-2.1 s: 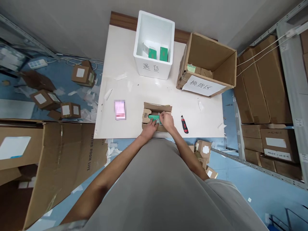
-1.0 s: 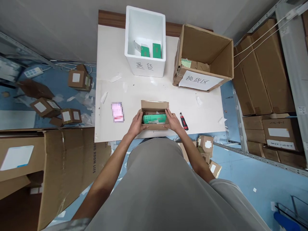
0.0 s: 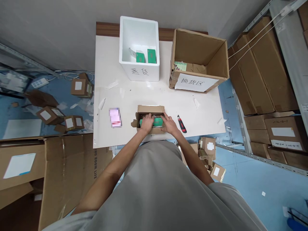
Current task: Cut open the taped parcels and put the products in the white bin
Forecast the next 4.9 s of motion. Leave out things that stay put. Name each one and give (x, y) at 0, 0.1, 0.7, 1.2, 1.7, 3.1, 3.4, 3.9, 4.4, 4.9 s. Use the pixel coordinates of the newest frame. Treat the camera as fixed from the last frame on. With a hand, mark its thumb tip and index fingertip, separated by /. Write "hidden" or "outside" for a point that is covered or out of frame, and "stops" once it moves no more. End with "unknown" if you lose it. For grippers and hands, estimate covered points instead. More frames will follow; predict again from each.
small open cardboard box: (151, 119) (152, 119) (151, 119) (149, 120) (133, 129) stops
green and pink product box: (154, 122) (154, 122) (155, 121) (154, 118) (151, 109) (155, 100) (154, 103) (152, 104) (159, 107) (154, 108)
left hand: (151, 120)/(154, 119) (152, 122)/(154, 119) (150, 125)/(153, 119) (146, 124)/(149, 117) (146, 117)/(144, 109) (149, 115)/(144, 104) (147, 116)/(148, 112) (150, 118)/(145, 112) (150, 122)/(150, 117) (152, 126)/(148, 117)
right hand: (160, 130)/(159, 116) (160, 130)/(159, 116) (159, 130)/(159, 116) (158, 129)/(160, 111) (156, 114)/(164, 103) (145, 106)/(158, 91) (146, 109)/(153, 94) (143, 113)/(155, 97) (149, 114)/(160, 98) (147, 118)/(156, 100)

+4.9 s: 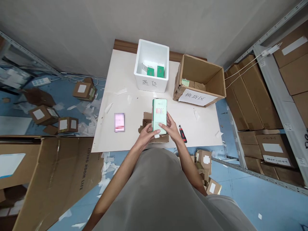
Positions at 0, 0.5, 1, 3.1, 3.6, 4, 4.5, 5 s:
small open cardboard box: (154, 132) (154, 132) (154, 132) (156, 140) (186, 152) (183, 161) (182, 165) (182, 165)
green and pink product box: (159, 116) (162, 117) (159, 118) (156, 66) stops
left hand: (161, 131)/(156, 123) (161, 131)/(157, 122) (156, 127)/(153, 121) (147, 135)/(147, 137) (171, 143)/(170, 144) unknown
right hand: (159, 124)/(165, 108) (158, 124)/(161, 116) (158, 125)/(160, 113) (169, 138)/(166, 141) unknown

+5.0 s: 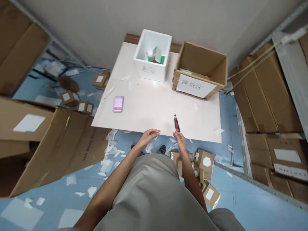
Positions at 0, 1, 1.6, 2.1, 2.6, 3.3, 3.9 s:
taped parcel with blue-marked label: (25, 122) (25, 122) (25, 122) (25, 122) outside (57, 87) (148, 103)
left hand: (160, 133)/(159, 133) (14, 155)/(37, 153) outside/(4, 152) outside outside outside (126, 104)/(132, 97)
right hand: (175, 132)/(174, 133) (56, 131)/(65, 129) (1, 126)/(16, 126) outside/(4, 103) outside outside/(37, 103) (122, 127)/(128, 130)

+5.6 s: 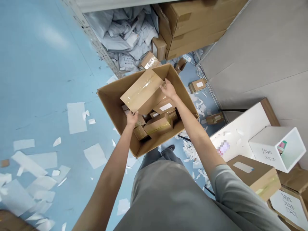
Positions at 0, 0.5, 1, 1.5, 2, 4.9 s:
large taped cardboard parcel: (143, 92) (146, 94) (220, 104) (253, 163) (238, 167) (238, 180)
narrow taped cardboard parcel: (158, 125) (158, 125) (158, 125) hidden hidden (160, 118)
left hand: (139, 110)/(136, 109) (141, 120)/(139, 117) (203, 141)/(201, 139) (253, 201)/(246, 192) (244, 213)/(241, 199) (144, 118)/(144, 116)
right hand: (156, 85)/(162, 79) (165, 79)/(165, 77) (282, 118)/(273, 103) (304, 174)/(292, 164) (264, 170)/(264, 167) (175, 117)/(177, 116)

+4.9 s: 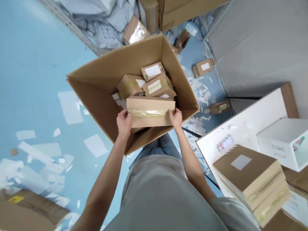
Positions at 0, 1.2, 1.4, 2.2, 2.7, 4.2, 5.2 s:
taped parcel with blue-marked label: (269, 199) (269, 199) (269, 199) (269, 199) (269, 199) (274, 193) (268, 188)
large taped cardboard parcel: (248, 173) (248, 173) (248, 173) (248, 173) (248, 173) (278, 186) (263, 179)
narrow taped cardboard parcel: (151, 112) outside outside outside (275, 211) (287, 217) (282, 216)
left hand: (131, 112)/(132, 109) outside/(300, 217) outside outside (279, 203)/(277, 195) (273, 190)/(266, 173) (253, 190)/(237, 173)
right hand: (170, 110)/(173, 108) outside outside outside (264, 221)/(251, 215) (286, 221)/(279, 214) (292, 180)/(293, 173)

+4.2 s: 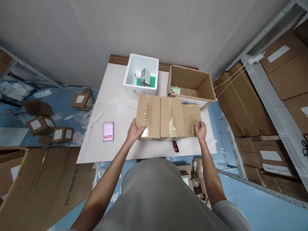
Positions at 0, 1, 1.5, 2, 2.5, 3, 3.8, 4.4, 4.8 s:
large taped cardboard parcel: (149, 117) (121, 131) (109, 146) (130, 149) (129, 151) (130, 150) (121, 139) (109, 147) (120, 141)
left hand: (148, 124)/(140, 118) (123, 149)/(123, 146) (89, 156)/(93, 150) (104, 159)/(107, 154) (107, 163)/(108, 156) (112, 152)/(115, 149) (97, 149)/(103, 146) (90, 142)/(98, 139) (91, 138)/(100, 137)
right hand: (194, 122)/(196, 121) (132, 107)/(138, 100) (139, 145)/(148, 133) (152, 165)/(160, 148) (154, 156)/(155, 148) (154, 151)/(156, 145) unknown

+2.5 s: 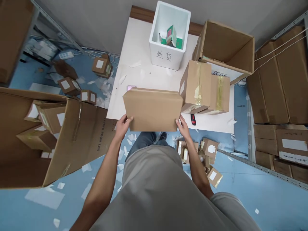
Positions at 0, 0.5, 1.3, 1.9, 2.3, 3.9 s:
large taped cardboard parcel: (154, 110) (154, 110) (144, 100) (139, 99) (147, 100) (148, 104)
left hand: (133, 118)/(133, 113) (136, 110)/(138, 110) (122, 106)/(127, 106) (120, 94)/(124, 95) (120, 93)/(125, 95) (127, 117)/(130, 116)

